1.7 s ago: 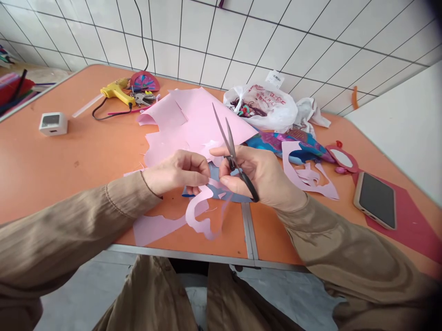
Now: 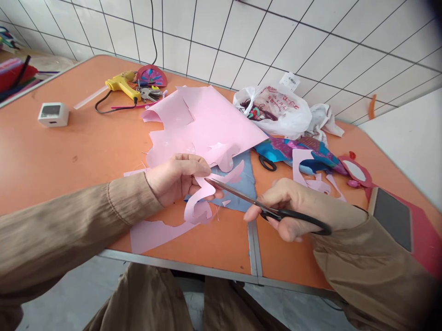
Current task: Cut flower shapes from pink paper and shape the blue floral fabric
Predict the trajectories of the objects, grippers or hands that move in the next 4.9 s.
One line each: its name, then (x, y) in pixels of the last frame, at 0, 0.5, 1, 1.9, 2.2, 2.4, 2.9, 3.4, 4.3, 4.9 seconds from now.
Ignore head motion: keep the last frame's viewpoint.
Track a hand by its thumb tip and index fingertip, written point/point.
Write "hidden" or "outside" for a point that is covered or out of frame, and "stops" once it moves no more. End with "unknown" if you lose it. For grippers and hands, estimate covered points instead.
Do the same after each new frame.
right hand: (277, 244)/(245, 222) (274, 242)/(245, 224) (277, 241)/(249, 227) (279, 236)/(248, 225) (278, 238)/(248, 225) (281, 240)/(249, 227) (305, 244)/(254, 229) (293, 236)/(251, 227) (274, 233)/(252, 227) (275, 235)/(253, 227)

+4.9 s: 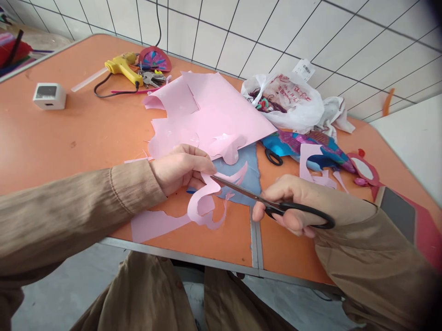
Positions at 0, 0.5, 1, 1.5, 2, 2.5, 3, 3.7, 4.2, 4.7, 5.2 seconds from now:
pink flower-outline cutout: (209, 193) (208, 193) (209, 194) (213, 190) (211, 192) (210, 192) (209, 192) (209, 193) (214, 194) (219, 187) (217, 184)
left hand: (219, 173)/(209, 177) (217, 174)/(207, 178) (218, 175)/(211, 179) (224, 167)/(218, 172) (221, 170)/(216, 175) (219, 170)/(214, 177) (220, 172)/(212, 178) (220, 175)/(211, 179) (221, 170)/(215, 175) (225, 164)/(216, 170) (226, 162)/(219, 166)
right hand: (284, 230)/(256, 221) (282, 228)/(257, 222) (285, 232)/(255, 223) (328, 239)/(261, 221) (279, 236)/(254, 219) (289, 223)/(256, 222) (282, 221)/(255, 221) (275, 222)/(254, 221) (281, 235)/(259, 220) (274, 225)/(256, 214) (274, 221)/(257, 209)

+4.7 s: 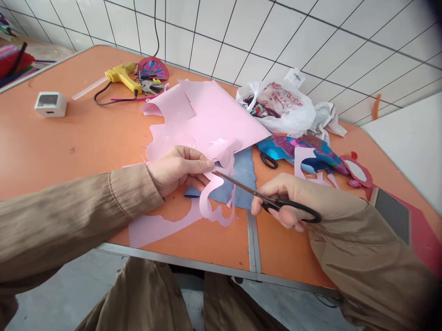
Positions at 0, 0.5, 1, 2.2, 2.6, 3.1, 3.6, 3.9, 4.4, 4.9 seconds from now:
large black-handled scissors: (261, 196) (259, 195) (260, 196) (254, 159) (257, 162) (251, 156) (308, 146) (253, 191) (247, 192) (248, 192)
pink flower-outline cutout: (215, 190) (213, 188) (213, 189) (205, 187) (206, 186) (212, 190) (219, 168) (213, 162) (212, 167) (218, 171)
left hand: (221, 168)/(213, 174) (222, 167)/(215, 170) (213, 175)/(218, 163) (220, 162)/(213, 156) (219, 159)/(211, 155) (239, 166)/(223, 171) (222, 153)/(206, 153) (218, 153)/(202, 154) (214, 156)/(201, 160) (226, 166)/(208, 170)
right hand: (269, 227)/(253, 217) (269, 224)/(253, 212) (263, 218)/(255, 211) (233, 183)/(228, 161) (232, 186)/(229, 163) (237, 183)/(219, 151) (295, 168)/(260, 158) (242, 217)/(245, 215) (240, 213)/(229, 203) (241, 207)/(223, 201)

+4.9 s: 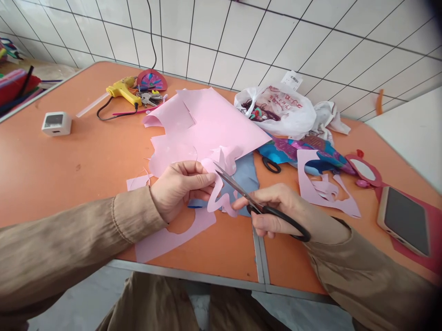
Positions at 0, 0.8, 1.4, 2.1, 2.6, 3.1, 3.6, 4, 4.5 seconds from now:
left hand: (228, 178)/(210, 181) (219, 173)/(209, 178) (224, 177)/(210, 181) (225, 178)/(210, 183) (224, 180)/(212, 184) stops
right hand: (244, 218)/(227, 209) (253, 219)/(236, 214) (240, 222)/(231, 215) (249, 225)/(234, 214) (243, 227)/(233, 213) (240, 222)/(234, 213) stops

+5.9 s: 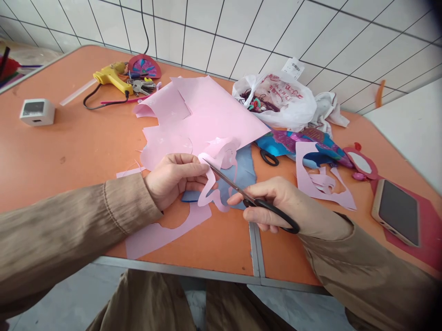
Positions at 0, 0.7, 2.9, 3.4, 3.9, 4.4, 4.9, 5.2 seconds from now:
large black-handled scissors: (246, 196) (246, 197) hidden (246, 159) (240, 163) (250, 173) stops
pink flower-outline cutout: (215, 178) (214, 178) (209, 159) (226, 170) (237, 177) (242, 179) (232, 178) (228, 181)
left hand: (218, 168)/(209, 176) (217, 167)/(208, 175) (201, 146)/(195, 153) (226, 157)/(212, 166) (245, 153)/(228, 156) (255, 161)/(235, 166) (250, 160)/(232, 161) (247, 159)/(231, 162)

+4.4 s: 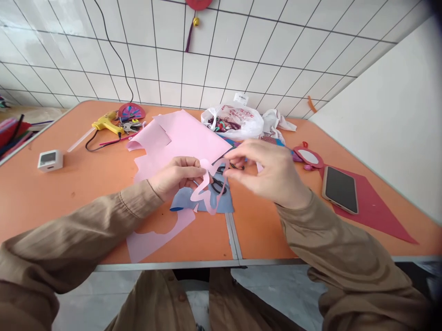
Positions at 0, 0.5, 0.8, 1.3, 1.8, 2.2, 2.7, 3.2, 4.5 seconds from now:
pink flower-outline cutout: (207, 186) (203, 187) (200, 189) (195, 187) (191, 187) (195, 189) (198, 191) (199, 182) (204, 182)
left hand: (212, 173)/(203, 178) (209, 172)/(199, 175) (208, 172)/(200, 176) (203, 168)/(198, 173) (198, 172)/(194, 175) (204, 173)/(198, 175) (204, 173)/(199, 177) (206, 172)/(200, 176) (209, 171)/(204, 172)
right hand: (224, 165)/(224, 162) (213, 170)/(205, 167) (210, 171)/(202, 170) (206, 165)/(201, 171) (205, 160)/(203, 170) (210, 165)/(208, 171) (210, 168)/(213, 178) (212, 154)/(218, 166) (208, 163)/(214, 171)

